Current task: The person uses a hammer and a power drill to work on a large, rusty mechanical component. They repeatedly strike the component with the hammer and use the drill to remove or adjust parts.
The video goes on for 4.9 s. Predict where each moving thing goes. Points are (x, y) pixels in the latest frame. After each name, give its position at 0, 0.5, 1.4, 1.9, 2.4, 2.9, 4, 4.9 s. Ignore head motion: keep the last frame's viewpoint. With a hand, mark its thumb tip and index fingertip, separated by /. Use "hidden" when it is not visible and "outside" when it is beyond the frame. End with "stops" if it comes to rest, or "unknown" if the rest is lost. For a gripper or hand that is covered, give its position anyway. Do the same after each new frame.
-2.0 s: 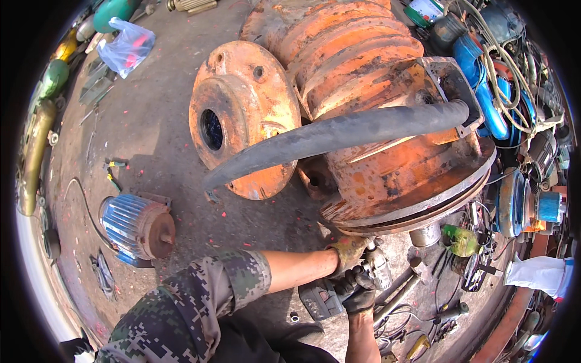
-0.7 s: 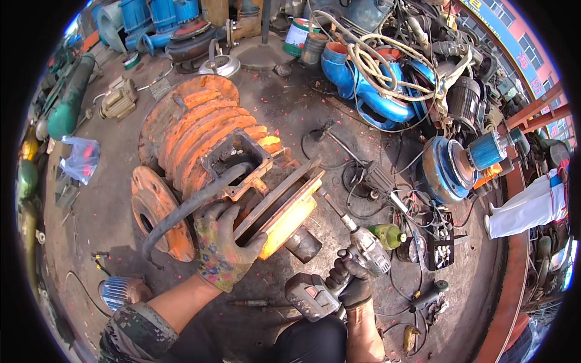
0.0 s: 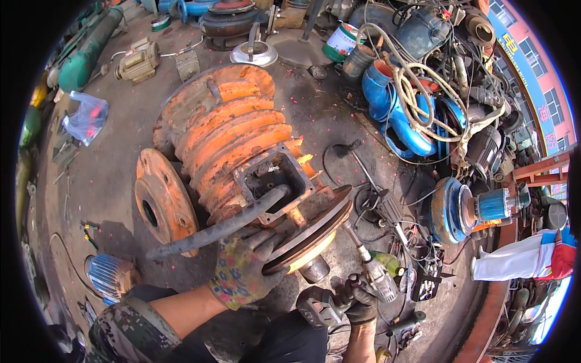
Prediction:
cordless impact wrench: (368, 283) (368, 280) (364, 281) (365, 282) (367, 281) (320, 338) (278, 342) (278, 342)
left hand: (281, 269)/(279, 237) (279, 270)/(279, 237) (282, 271)/(278, 240) (281, 269)/(280, 238) (281, 264)/(276, 234) (258, 264)/(266, 233) (217, 229)/(226, 209) (231, 258)/(253, 247)
right hand: (359, 288)/(353, 281) (357, 289)/(355, 283) (358, 285)/(355, 282) (355, 285)/(353, 273) (355, 282)/(356, 269) (319, 334)/(318, 322) (350, 347)/(355, 345) (284, 290)/(289, 284)

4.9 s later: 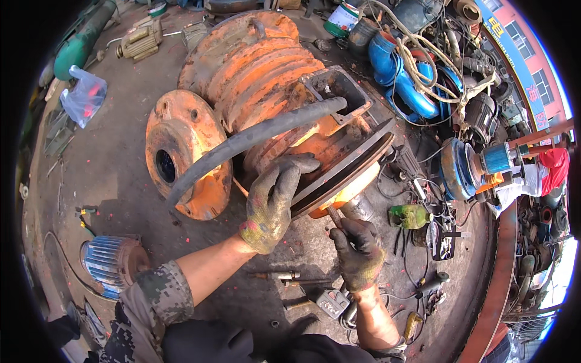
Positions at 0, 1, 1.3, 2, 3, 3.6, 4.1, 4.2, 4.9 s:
dark steel bolt: hidden hidden hidden hidden (342, 182) (334, 174) (329, 174) (334, 174) hidden
left hand: (293, 174)/(310, 169) (295, 169)/(308, 166) (293, 171)/(306, 167) (284, 176)/(277, 146) (315, 140)/(308, 102) (330, 145)/(307, 102) (245, 158)/(245, 105) (236, 168)/(254, 116) (320, 122)/(299, 113)
right hand: (335, 231)/(342, 221) (333, 205)/(331, 202) (334, 205)/(326, 211) (370, 312)/(370, 311) (344, 190)/(337, 188) (335, 179)/(337, 174) (330, 172)/(327, 175) (339, 169)/(330, 172) (356, 230)/(350, 237)

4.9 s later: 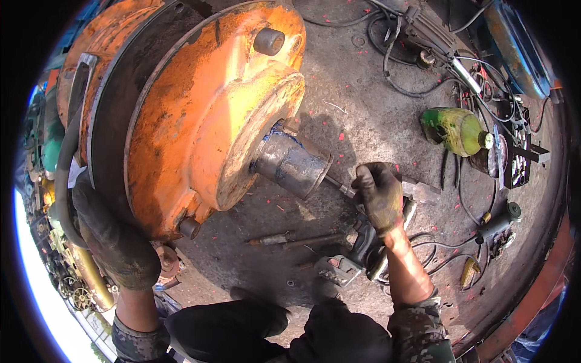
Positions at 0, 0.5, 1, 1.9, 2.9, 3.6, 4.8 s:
cordless impact wrench: (361, 238) (362, 230) (320, 309) (296, 297) (350, 248) (340, 275) (365, 158)
left hand: (73, 190)/(92, 149) (73, 184)/(123, 146) (95, 200)/(140, 151) (97, 219)/(135, 167) (162, 250)/(122, 215) (290, 268)/(300, 255) (99, 239)/(79, 195)
right hand: (357, 168)/(358, 174) (363, 235)/(368, 222) (322, 299)/(327, 258) (310, 277)/(316, 270) (332, 238)/(338, 215) (358, 240)/(343, 227) (340, 173)/(336, 160)

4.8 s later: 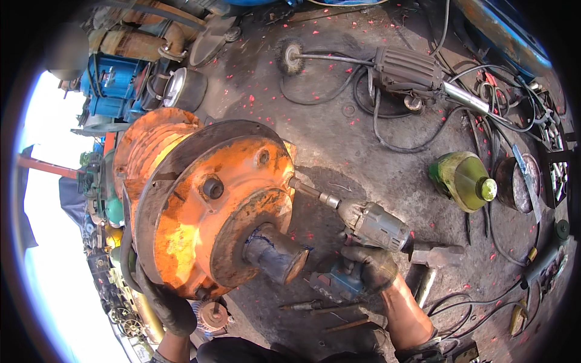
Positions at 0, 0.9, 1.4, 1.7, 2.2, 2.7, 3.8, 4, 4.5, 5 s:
cordless impact wrench: (366, 236) (365, 232) (366, 234) (370, 227) (376, 222) (394, 236) (386, 242) (392, 254) (380, 254) (417, 238)
left hand: (151, 289)/(140, 259) (154, 302)/(142, 262) (159, 291)/(142, 261) (175, 293)/(154, 250) (183, 284)/(154, 252) (182, 282)/(157, 252) (196, 290)/(162, 252) (196, 282)/(160, 247) (193, 284)/(156, 248) (196, 280)/(160, 244)
right hand: (345, 252)/(343, 240) (346, 250)/(346, 239) (344, 247)/(346, 241) (349, 242)/(349, 235) (360, 238)/(355, 223) (377, 249)/(375, 236) (384, 242)/(385, 209) (364, 245)/(377, 203) (350, 258)/(366, 220) (384, 258)/(389, 225)

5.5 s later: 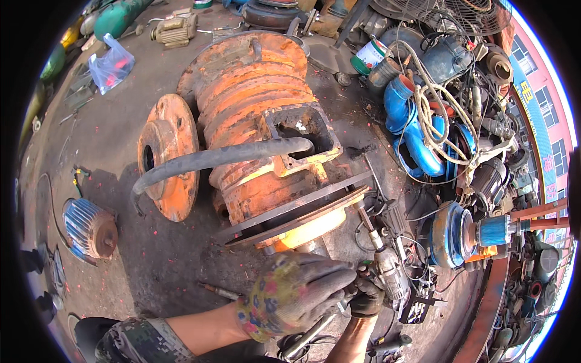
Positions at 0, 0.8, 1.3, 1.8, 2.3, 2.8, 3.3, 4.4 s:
cordless impact wrench: (383, 277) (290, 314) (291, 299) (292, 301) (295, 303) (275, 342) (219, 325) (222, 326)
metal-handled sledgehammer: (313, 333) (313, 333) (313, 333) (313, 333) (313, 333) (313, 333) (313, 333) (326, 321)
left hand: (338, 285)/(345, 257) (280, 267)/(287, 267) (289, 257)/(290, 257) (284, 260)/(281, 255) (289, 263)/(285, 261) (268, 305)/(263, 309) (203, 306)/(199, 303) (364, 176)/(346, 167)
right hand: (358, 281)/(363, 267) (278, 322)/(277, 307) (285, 305)/(274, 297) (294, 302)/(280, 290) (286, 304)/(276, 295) (261, 339)/(249, 335) (213, 335)/(206, 332) (311, 324)/(311, 329)

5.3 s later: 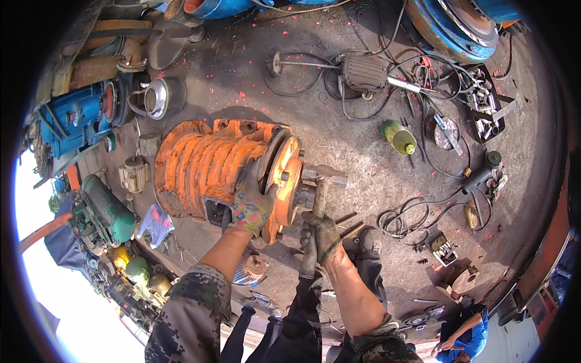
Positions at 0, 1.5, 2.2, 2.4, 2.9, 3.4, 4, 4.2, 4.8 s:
metal-handled sledgehammer: (320, 201) (369, 228) (314, 220) (351, 226) (328, 218) (307, 242) (309, 244) (364, 254) (379, 229)
left hand: (273, 185)/(257, 159) (264, 180)/(249, 156) (261, 177)/(247, 155) (262, 178)/(247, 154) (265, 180)/(252, 158) (256, 181)/(241, 157) (263, 174)/(249, 151) (265, 179)/(252, 154) (265, 182)/(251, 156)
right hand: (306, 216)/(308, 218) (344, 236)/(346, 234) (298, 233)/(298, 235) (330, 233)/(330, 234) (310, 232)/(310, 231) (288, 256)/(289, 256) (289, 267)/(290, 265) (330, 273)/(333, 270) (348, 242)/(351, 240)

